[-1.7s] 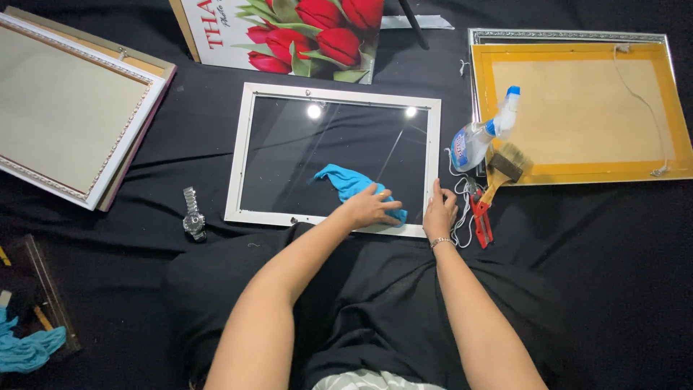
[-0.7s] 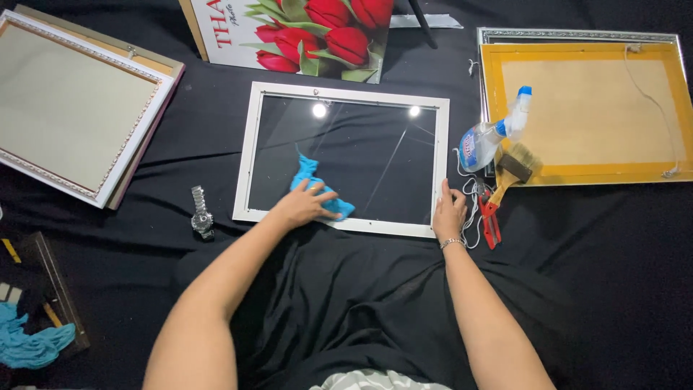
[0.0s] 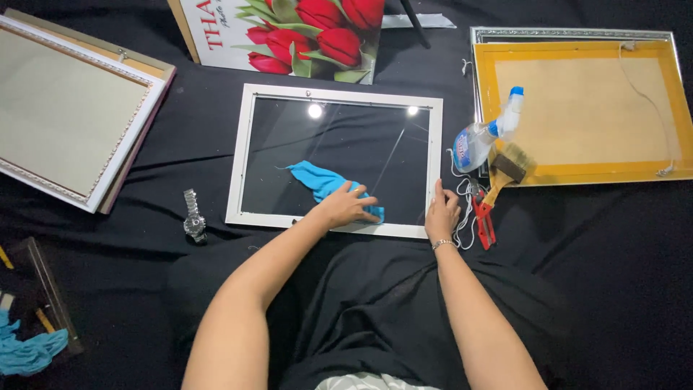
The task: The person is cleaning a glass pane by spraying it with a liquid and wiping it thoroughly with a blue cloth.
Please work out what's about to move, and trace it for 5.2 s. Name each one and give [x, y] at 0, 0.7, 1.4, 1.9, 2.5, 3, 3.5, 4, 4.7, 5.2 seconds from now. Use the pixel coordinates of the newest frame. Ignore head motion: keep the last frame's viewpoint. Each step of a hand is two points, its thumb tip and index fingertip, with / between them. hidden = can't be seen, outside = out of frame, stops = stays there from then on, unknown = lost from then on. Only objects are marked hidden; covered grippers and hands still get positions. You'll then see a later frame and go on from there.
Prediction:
blue cleaning cloth: [330, 187] [359, 192] [248, 198] [269, 197] [222, 196] [257, 200] [273, 202] [254, 202] [252, 188] [247, 187]
left hand: [355, 214]/[376, 219] [372, 222]/[388, 225] [257, 217]/[272, 215] [297, 211]/[297, 213] [242, 208]/[247, 211] [303, 214]/[309, 216] [285, 214]/[293, 212] [278, 209]/[267, 196] [262, 199]/[249, 184] [265, 201]/[250, 182]

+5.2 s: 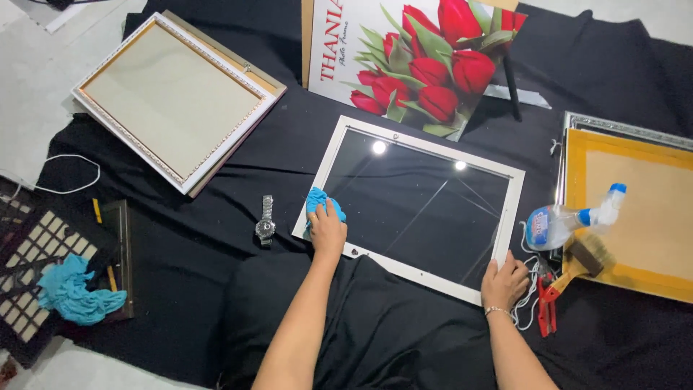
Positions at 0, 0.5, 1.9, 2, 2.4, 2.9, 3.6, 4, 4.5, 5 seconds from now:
blue cleaning cloth: [323, 204] [332, 195] [322, 205] [324, 199] [332, 175] [323, 202] [344, 152] [341, 158] [361, 162] [343, 160]
left hand: [336, 222]/[327, 200] [348, 204]/[340, 186] [343, 219]/[333, 199] [346, 210]/[335, 192] [355, 183]/[343, 159] [338, 210]/[334, 188] [357, 154]/[350, 137] [355, 155]/[348, 144] [379, 167]/[379, 146] [351, 156]/[345, 138]

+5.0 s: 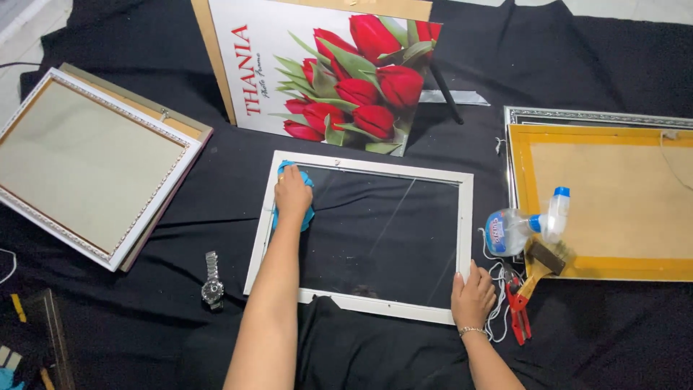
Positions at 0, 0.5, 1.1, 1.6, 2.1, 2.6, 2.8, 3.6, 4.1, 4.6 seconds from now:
blue cleaning cloth: [295, 191] [311, 200] [323, 203] [349, 190] [380, 215] [416, 211] [414, 211] [295, 212] [424, 244] [349, 227]
left hand: [302, 185]/[293, 167] [343, 188]/[333, 167] [351, 186]/[349, 172] [363, 190]/[360, 172] [421, 200]/[421, 185] [464, 207]/[469, 193] [454, 212]/[462, 195] [316, 206]/[305, 186] [470, 259]/[472, 233] [354, 233]/[362, 220]

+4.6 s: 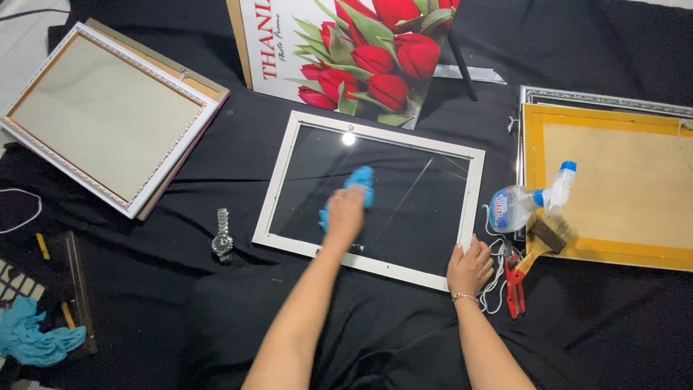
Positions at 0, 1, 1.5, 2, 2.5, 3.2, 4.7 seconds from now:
blue cleaning cloth: [352, 195] [411, 228] [365, 219] [303, 202] [410, 240] [308, 201] [376, 236]
left hand: [357, 201]/[365, 188] [443, 242]/[445, 216] [368, 230]/[384, 218] [313, 215]/[322, 194] [441, 246]/[455, 240] [300, 212]/[311, 201] [403, 244]/[420, 236]

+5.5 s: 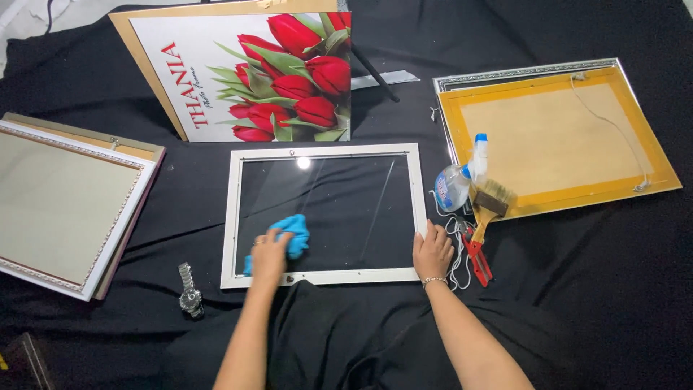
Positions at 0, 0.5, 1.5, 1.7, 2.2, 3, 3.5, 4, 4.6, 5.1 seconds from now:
blue cleaning cloth: [283, 239] [290, 251] [273, 241] [277, 244] [366, 255] [255, 243] [316, 250] [314, 246] [266, 251] [371, 250]
left hand: [275, 251]/[292, 236] [308, 255]/[326, 240] [265, 260]/[280, 240] [280, 254]/[295, 235] [398, 256]/[408, 249] [245, 263]/[262, 247] [337, 251]/[351, 242] [307, 254]/[322, 249] [277, 255]/[288, 245] [399, 254]/[413, 246]

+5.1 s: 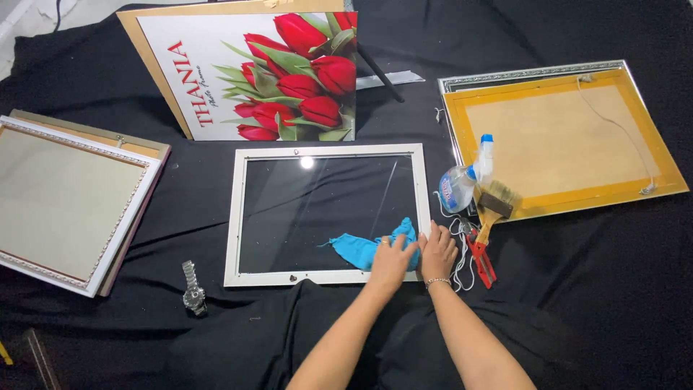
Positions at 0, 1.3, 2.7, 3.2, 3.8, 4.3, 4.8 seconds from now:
blue cleaning cloth: [376, 248] [357, 245] [350, 247] [385, 243] [377, 244] [386, 243] [296, 238]
left hand: [403, 252]/[417, 244] [388, 252]/[396, 247] [362, 246]/[369, 240] [385, 270]/[390, 241] [346, 298]/[342, 278] [234, 280]/[226, 269] [239, 282]/[241, 264]
right hand: [422, 234]/[433, 224] [423, 234]/[433, 224] [423, 234]/[434, 224] [421, 233]/[434, 222] [369, 255]/[388, 228] [402, 255]/[389, 232] [298, 260]/[282, 242]

